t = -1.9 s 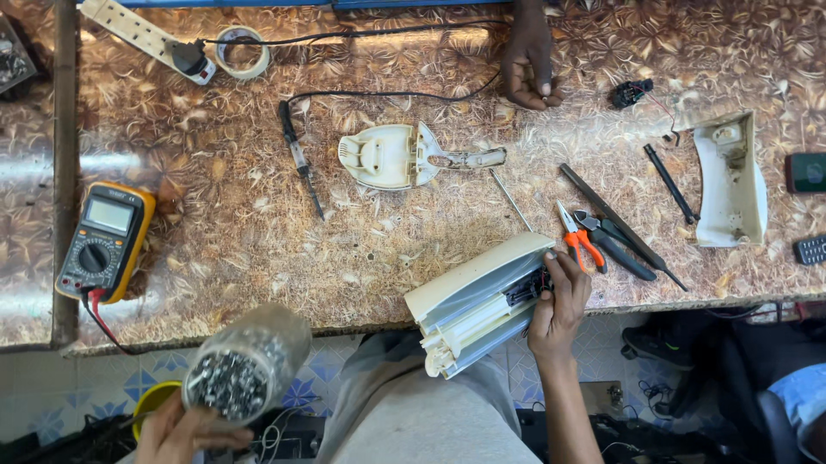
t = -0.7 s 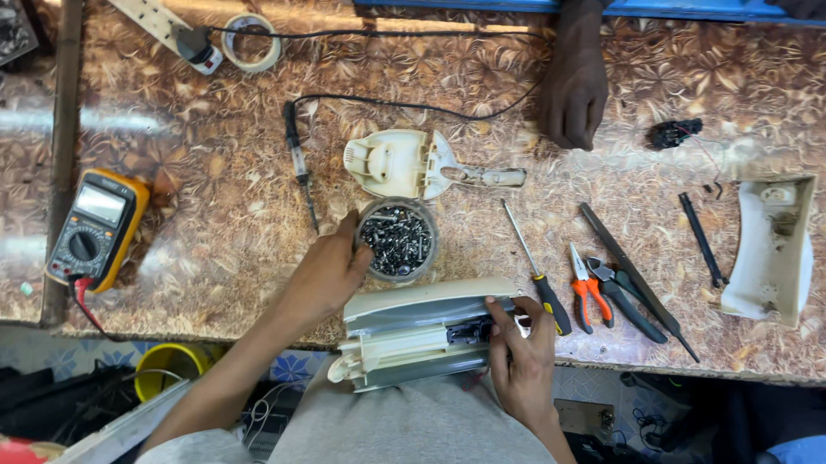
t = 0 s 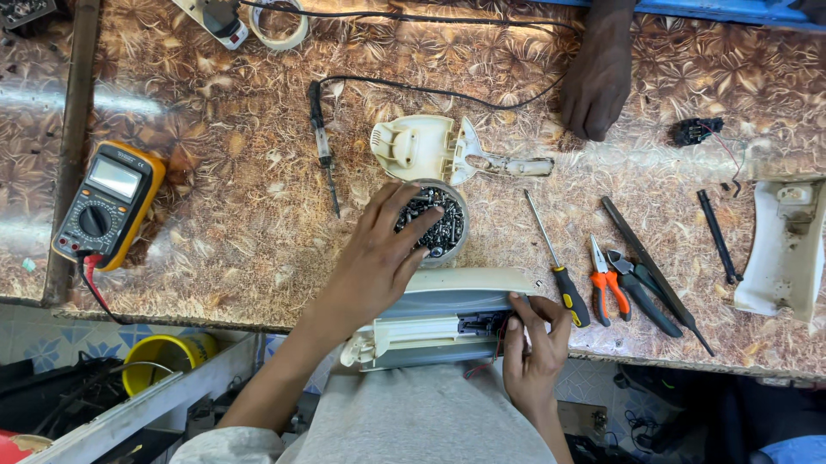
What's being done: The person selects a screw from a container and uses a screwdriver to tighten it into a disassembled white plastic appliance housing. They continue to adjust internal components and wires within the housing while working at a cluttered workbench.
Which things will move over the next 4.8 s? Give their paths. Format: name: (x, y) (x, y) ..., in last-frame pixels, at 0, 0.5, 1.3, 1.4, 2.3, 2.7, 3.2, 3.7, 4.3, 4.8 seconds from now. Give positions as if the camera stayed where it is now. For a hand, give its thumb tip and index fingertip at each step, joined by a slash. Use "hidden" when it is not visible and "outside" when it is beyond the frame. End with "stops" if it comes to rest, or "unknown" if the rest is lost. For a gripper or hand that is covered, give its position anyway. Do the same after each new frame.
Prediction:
left hand: (425, 247)/(437, 216) (427, 251)/(423, 229) (421, 246)/(430, 199) (417, 245)/(438, 201) (422, 223)/(428, 219) (426, 215)/(444, 198) (428, 218)/(433, 214) (430, 212)/(443, 195) (428, 216)/(434, 209) (445, 228)/(439, 221)
right hand: (519, 321)/(515, 295) (550, 289)/(535, 269) (453, 264)/(444, 236) (453, 264)/(445, 236) (451, 266)/(443, 238) (453, 265)/(444, 239) (453, 265)/(444, 239) (453, 266)/(445, 238) (456, 267)/(445, 238) (476, 262)/(470, 234)

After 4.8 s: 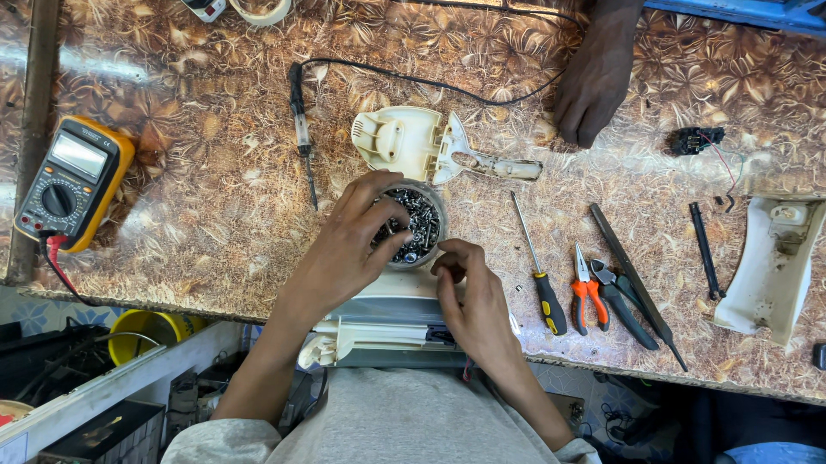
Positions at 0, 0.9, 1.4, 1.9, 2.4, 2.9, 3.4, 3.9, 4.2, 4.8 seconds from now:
left hand: (412, 237)/(407, 229) (401, 250)/(413, 245) (406, 247)/(412, 246) (412, 269)/(409, 271) (445, 381)/(440, 377) (448, 382)/(451, 376) (382, 268)/(402, 254) (389, 255)/(395, 248) (399, 248)/(394, 252) (398, 254)/(400, 254)
right hand: (445, 272)/(440, 243) (444, 271)/(437, 247) (443, 271)/(439, 247) (470, 269)/(464, 253) (452, 385)/(452, 359) (458, 386)/(457, 368) (458, 373)/(460, 362) (465, 366)/(465, 356) stops

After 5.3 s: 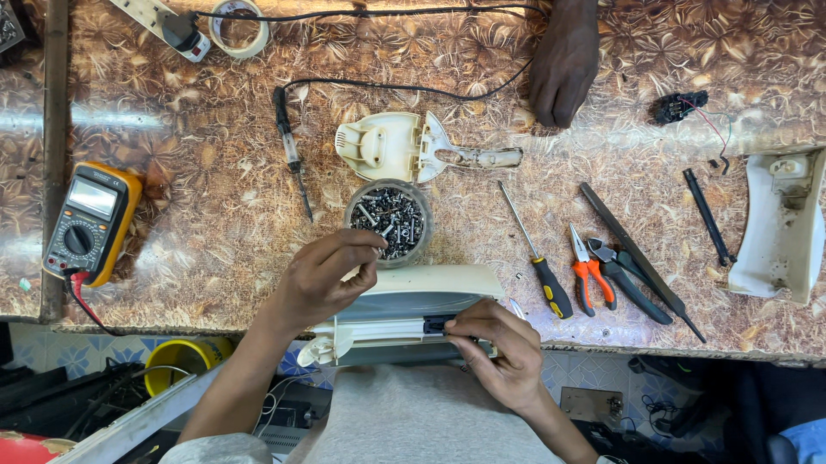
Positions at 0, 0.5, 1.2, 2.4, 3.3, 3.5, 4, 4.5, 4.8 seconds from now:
left hand: (375, 259)/(367, 263) (375, 246)/(380, 236) (394, 254)/(394, 228) (402, 255)/(398, 220) (397, 257)/(394, 252) (390, 252)/(391, 249) (391, 248)/(387, 240) (370, 251)/(385, 253) (362, 251)/(374, 254)
right hand: (450, 339)/(451, 328) (449, 334)/(449, 325) (446, 323)/(446, 313) (443, 312)/(444, 301) (442, 312)/(442, 302) (440, 311)/(440, 302) (445, 313)/(445, 304) stops

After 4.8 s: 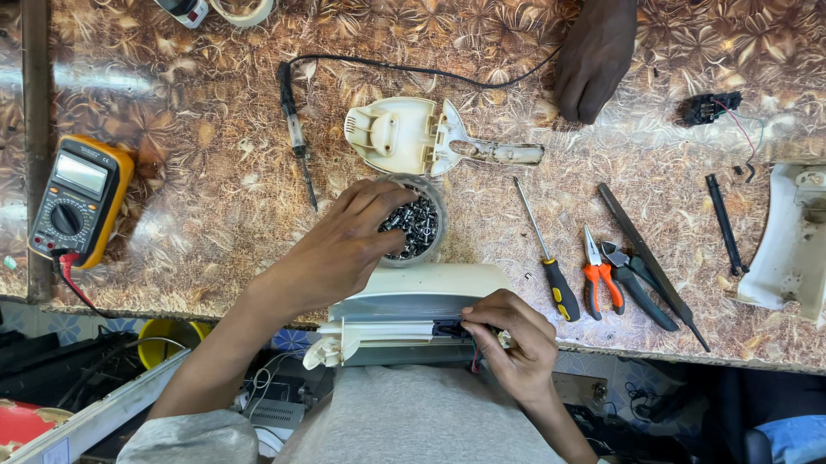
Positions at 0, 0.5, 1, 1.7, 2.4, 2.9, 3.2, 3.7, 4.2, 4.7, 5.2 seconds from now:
left hand: (374, 251)/(387, 256) (397, 263)/(399, 243) (401, 262)/(407, 231) (395, 237)/(407, 223) (375, 223)/(409, 215) (353, 238)/(375, 199) (361, 233)/(356, 230) (372, 247)/(395, 241) (322, 231)/(382, 219) (310, 223)/(360, 199) (331, 235)/(396, 218)

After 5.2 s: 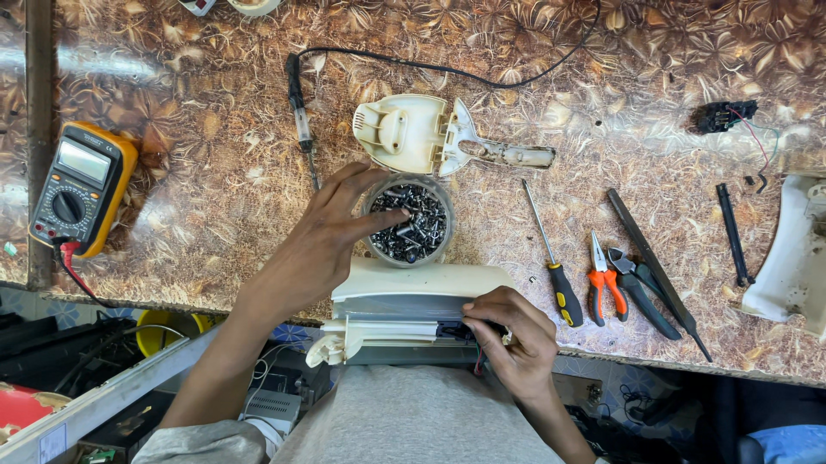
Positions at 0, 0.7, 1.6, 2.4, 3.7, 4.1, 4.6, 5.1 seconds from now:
left hand: (337, 234)/(405, 219) (343, 236)/(412, 205) (349, 230)/(362, 182) (331, 229)/(357, 196) (362, 256)/(374, 247) (379, 253)/(381, 212) (389, 247)/(385, 262) (392, 251)/(382, 252)

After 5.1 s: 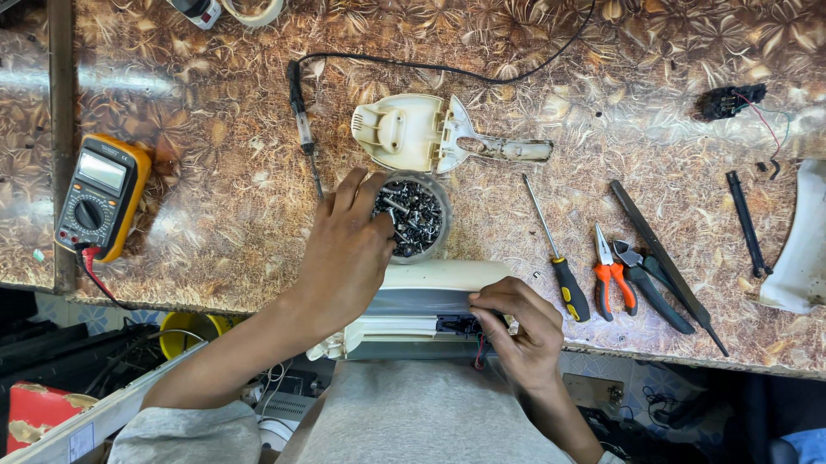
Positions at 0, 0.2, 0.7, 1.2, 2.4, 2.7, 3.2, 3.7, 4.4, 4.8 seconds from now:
black and yellow screwdriver: (558, 256) (558, 256) (558, 256) (558, 256) (558, 256) (558, 256) (562, 260) (630, 387) (607, 358) (595, 335)
left hand: (388, 245)/(379, 247) (386, 243)/(381, 248) (385, 244)/(377, 250) (393, 242)/(386, 239) (372, 305)/(377, 313) (410, 350)/(411, 367) (419, 358)/(430, 354) (405, 311)/(420, 296) (359, 284)/(372, 272) (316, 231)/(329, 230)
right hand: (474, 311)/(473, 300) (475, 310)/(475, 301) (475, 310)/(475, 300) (472, 313)/(472, 302) (585, 231)/(581, 226) (574, 230)/(574, 219) (565, 292)/(579, 276) (750, 463)/(782, 436) (718, 413)/(747, 396) (698, 375)/(727, 364)

